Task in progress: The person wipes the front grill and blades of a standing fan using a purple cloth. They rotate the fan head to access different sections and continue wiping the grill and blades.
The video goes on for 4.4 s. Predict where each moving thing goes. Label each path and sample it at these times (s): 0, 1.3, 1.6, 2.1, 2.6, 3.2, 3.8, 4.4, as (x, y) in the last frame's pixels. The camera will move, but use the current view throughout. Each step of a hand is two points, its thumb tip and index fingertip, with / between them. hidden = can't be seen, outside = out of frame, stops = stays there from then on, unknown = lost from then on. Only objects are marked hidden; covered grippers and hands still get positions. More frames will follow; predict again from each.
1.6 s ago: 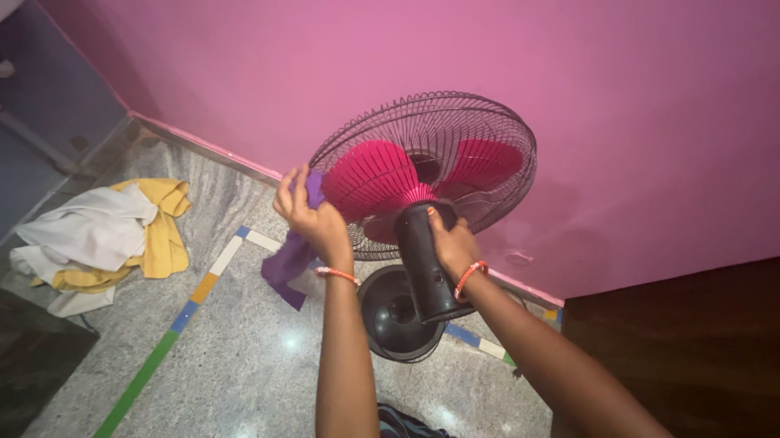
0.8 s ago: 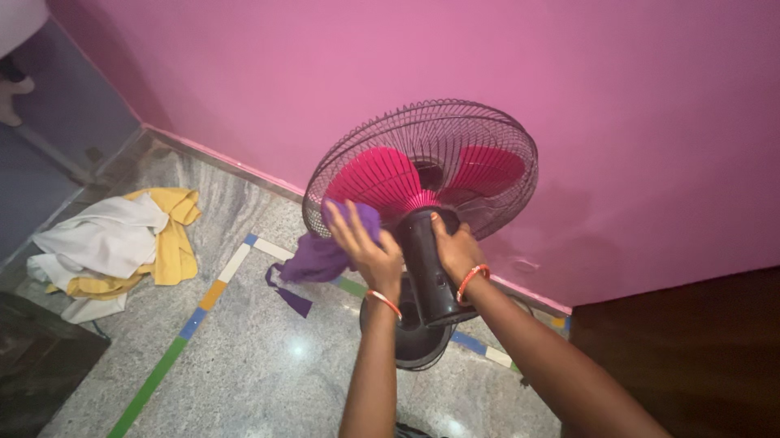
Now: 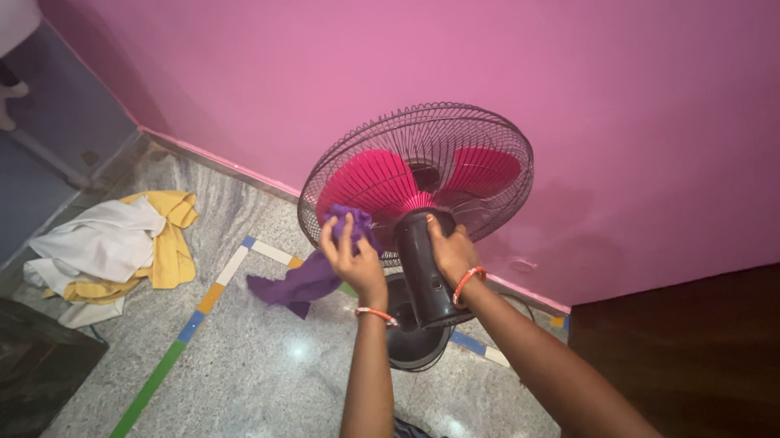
purple cloth: (322, 259) (348, 272) (352, 230) (363, 231) (355, 207) (347, 261) (350, 253) (336, 242)
left hand: (357, 232)/(350, 213) (387, 229)/(393, 208) (367, 181)/(372, 167) (389, 213)/(394, 199) (396, 152)/(400, 126) (387, 242)/(393, 225) (384, 228)/(383, 221) (337, 222)/(330, 216)

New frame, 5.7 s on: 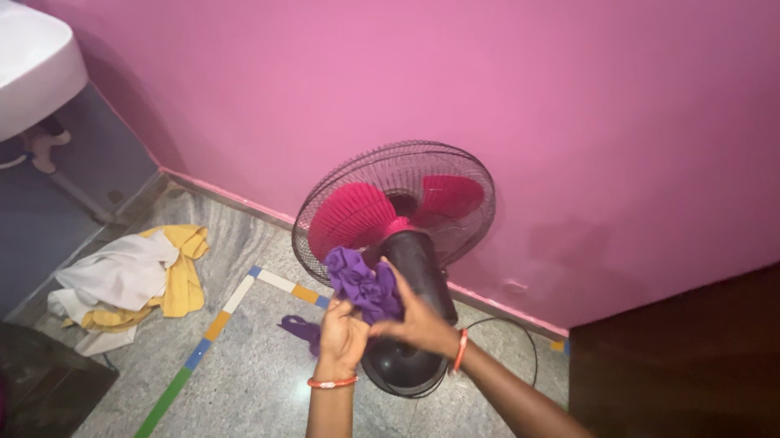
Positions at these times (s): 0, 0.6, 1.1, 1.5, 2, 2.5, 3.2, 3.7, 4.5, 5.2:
purple cloth: (360, 285) (499, 316) (448, 236) (447, 204) (449, 235) (446, 252) (427, 231) (408, 235) (437, 242) (433, 233)
left hand: (354, 294)/(355, 266) (467, 290)/(472, 274) (438, 264)/(385, 253) (435, 263)/(386, 250) (411, 265)/(388, 250) (409, 257)/(388, 249) (414, 261)/(389, 252) (416, 262)/(391, 250) (420, 268)/(427, 258) (424, 263)/(403, 254)
right hand: (380, 320)/(385, 269) (603, 245)/(588, 248) (448, 184)/(447, 158) (420, 217)/(412, 203) (434, 248)/(413, 238) (437, 261)/(419, 248) (430, 237)/(421, 220) (411, 239)/(404, 225) (435, 243)/(442, 235) (426, 235)/(427, 222)

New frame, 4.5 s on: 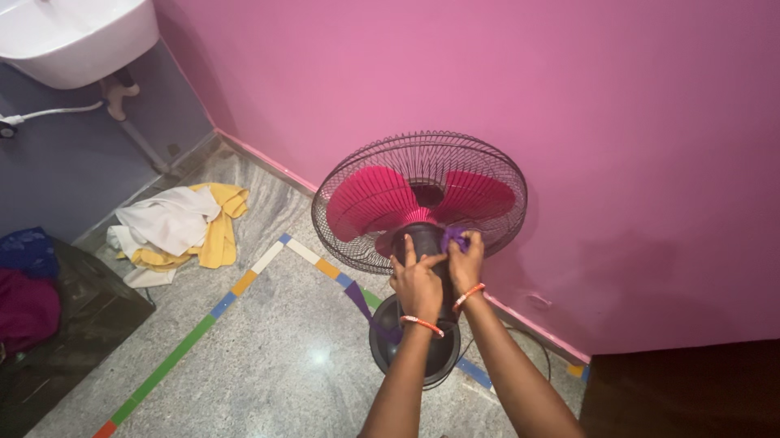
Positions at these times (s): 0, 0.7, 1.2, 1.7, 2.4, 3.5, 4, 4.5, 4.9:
purple cloth: (453, 241) (447, 230) (439, 227) (423, 218) (429, 229) (426, 234) (441, 228) (455, 231) (461, 235)
left hand: (428, 263)/(437, 254) (433, 258)/(413, 246) stops
right hand: (451, 241)/(460, 235) (440, 231)/(443, 218) (434, 229)/(434, 214) (420, 226)/(417, 212) (408, 230)/(403, 222) (430, 240)/(424, 226) (444, 235)/(444, 221) (452, 232)/(455, 220) (462, 237)/(468, 228)

